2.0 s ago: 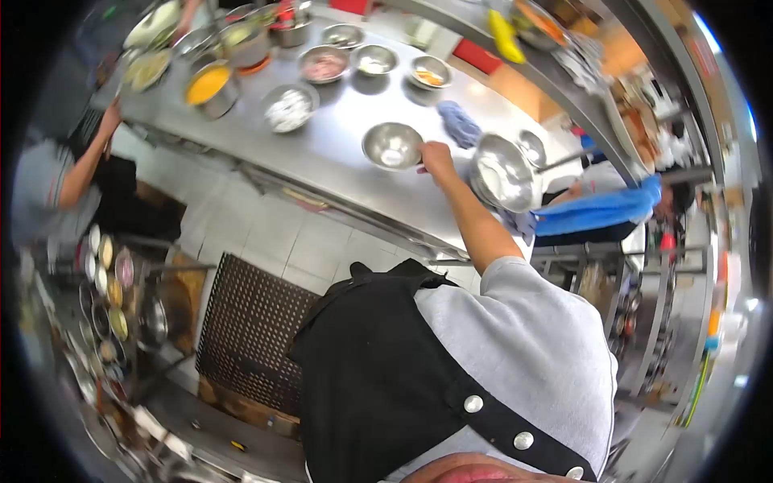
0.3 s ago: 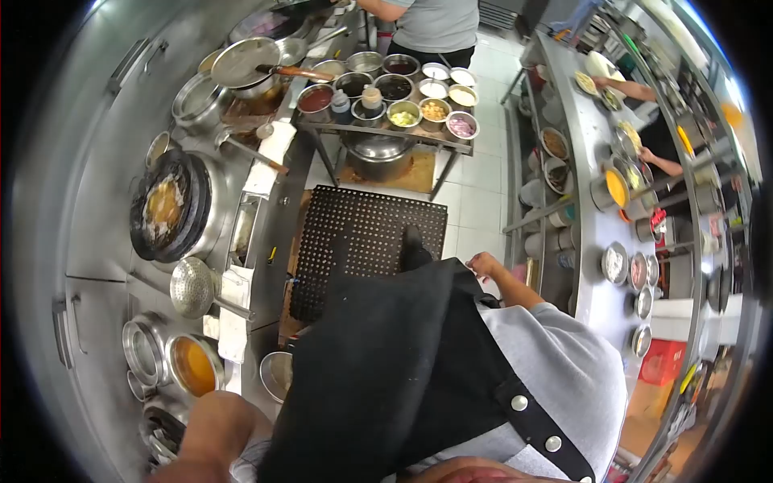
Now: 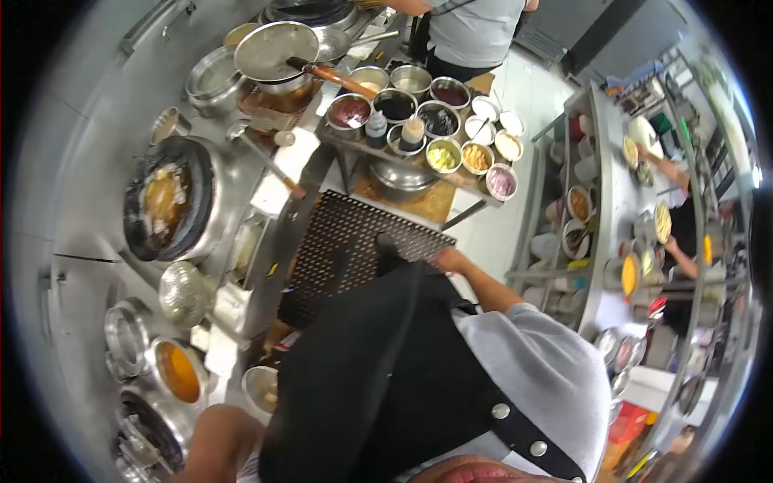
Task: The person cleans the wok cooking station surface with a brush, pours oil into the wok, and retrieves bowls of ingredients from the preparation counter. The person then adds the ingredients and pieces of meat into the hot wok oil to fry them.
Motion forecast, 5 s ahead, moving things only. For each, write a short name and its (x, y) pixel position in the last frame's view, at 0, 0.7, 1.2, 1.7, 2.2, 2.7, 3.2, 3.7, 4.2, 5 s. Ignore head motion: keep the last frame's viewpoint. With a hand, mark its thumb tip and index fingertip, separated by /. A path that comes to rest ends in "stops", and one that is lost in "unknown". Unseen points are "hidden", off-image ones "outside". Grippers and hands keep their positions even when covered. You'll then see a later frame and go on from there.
long steel ladle with wooden grip: (262, 156) (255, 152) (225, 127) (191, 182) (178, 192) (185, 188) stops

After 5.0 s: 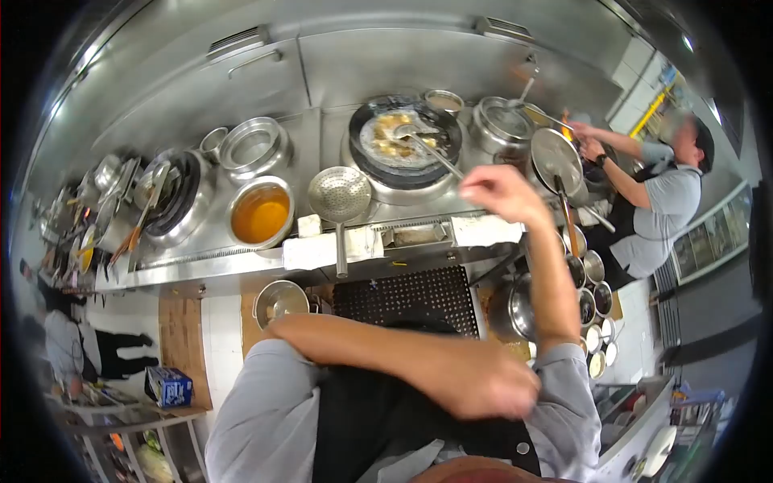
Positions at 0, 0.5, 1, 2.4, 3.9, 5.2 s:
left hand: (501, 404)/(502, 395) (286, 200)/(285, 181) (341, 413)/(339, 415) (279, 463)/(282, 461) (139, 332)/(141, 333) (182, 345)/(187, 347)
right hand: (461, 198)/(462, 194) (292, 465)/(277, 459) (443, 319)/(444, 323) (252, 355)/(258, 353) (164, 304)/(166, 309) (237, 412)/(241, 414)

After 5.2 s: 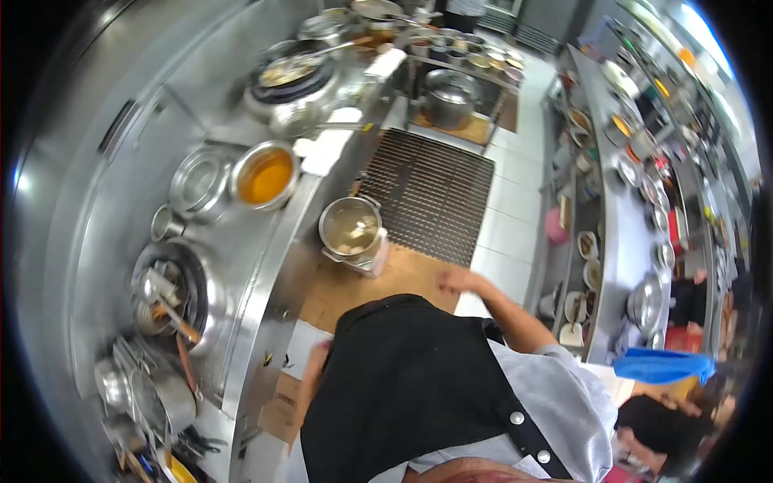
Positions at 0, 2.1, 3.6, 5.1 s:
long steel ladle with wooden grip: (329, 50) (329, 50) (314, 34) (353, 24)
left hand: (334, 342)/(338, 341) outside (452, 163)/(456, 169) (373, 183)/(374, 187)
right hand: (436, 281)/(438, 284) (498, 137)/(496, 137) (335, 36)/(328, 34) (391, 20)/(372, 17)

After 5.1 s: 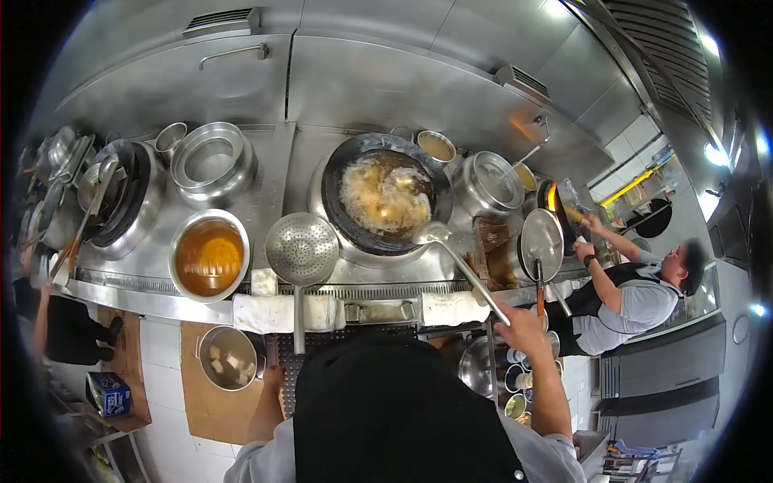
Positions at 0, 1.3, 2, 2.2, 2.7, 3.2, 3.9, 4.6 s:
long steel ladle with wooden grip: (465, 269) (618, 185) (570, 177) (580, 177) (573, 173) (565, 191) (532, 273) (500, 263)
left hand: (285, 365)/(284, 366) (341, 400)/(340, 401) (338, 384)/(335, 381) (335, 399)/(333, 398) (340, 404)/(340, 405) (339, 401)/(337, 402) (277, 376)/(276, 376) (289, 325)/(304, 335)
right hand: (501, 324)/(497, 291) (472, 233)/(472, 217) (506, 176)/(507, 179) (504, 185)/(505, 186) (507, 178)/(508, 182) (501, 201)/(502, 206) (491, 284)/(486, 287) (460, 322)/(467, 306)

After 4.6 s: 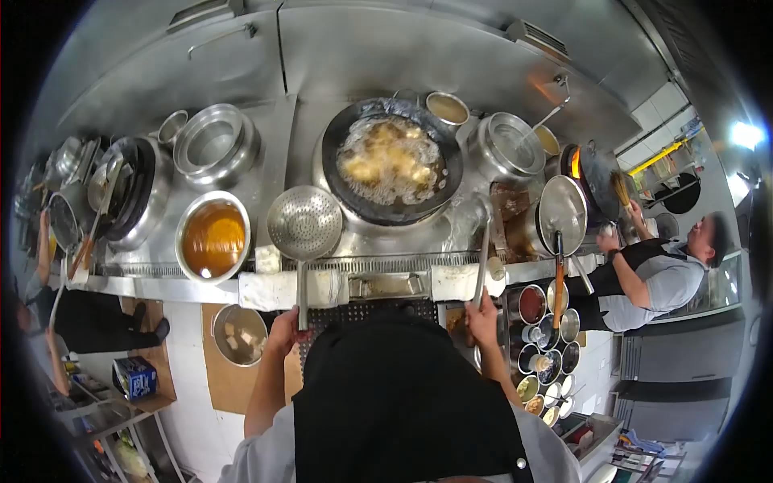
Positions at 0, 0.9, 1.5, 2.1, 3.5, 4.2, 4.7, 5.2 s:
long steel ladle with wooden grip: (484, 251) (444, 158) (441, 196) (435, 221) (464, 285) stops
perforated steel skimmer: (304, 223) (349, 117) (373, 140) (385, 159) (373, 183) stops
left hand: (291, 302)/(306, 312) (331, 200)/(312, 184) (339, 205)/(332, 203) (352, 224)/(348, 225) (370, 257)/(378, 218) outside outside outside
right hand: (468, 299)/(476, 282) (473, 198)/(475, 174) (456, 235)/(463, 212) (445, 278)/(455, 254) (469, 353)/(487, 348) outside outside outside

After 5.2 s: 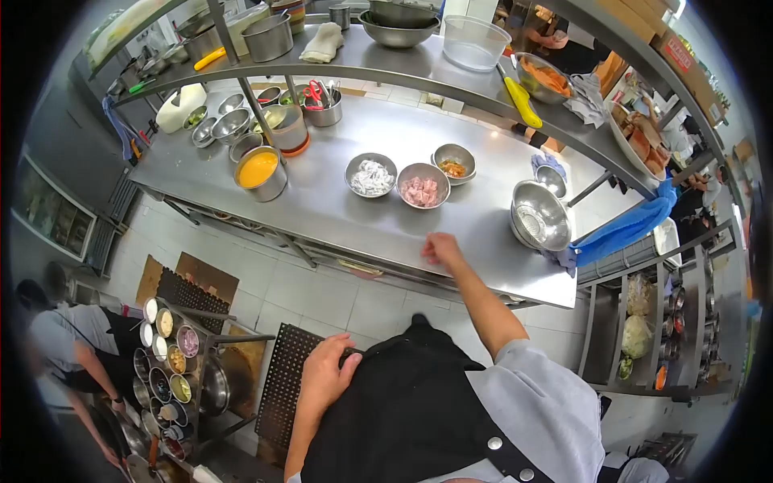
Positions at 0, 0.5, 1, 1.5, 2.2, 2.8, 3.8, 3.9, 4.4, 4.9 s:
steel bowl of raw meat: (423, 186) (418, 224) (330, 331) (277, 386) (226, 337) (243, 322) outside outside outside outside
dark metal tongs: hidden hidden hidden hidden hidden (340, 92) (287, 476) (284, 475) outside outside
left hand: (355, 353)/(350, 344) (370, 323)/(364, 317) (337, 358)/(336, 361) (292, 405)/(290, 408) (241, 358)/(239, 360) (257, 342)/(257, 344) outside outside outside outside
right hand: (426, 230)/(426, 241) (438, 222)/(440, 226) (332, 296)/(336, 290) (328, 233)/(326, 222) (339, 88)/(347, 81) (336, 91)/(344, 88) (278, 462)/(273, 466) (276, 471)/(271, 470) outside outside

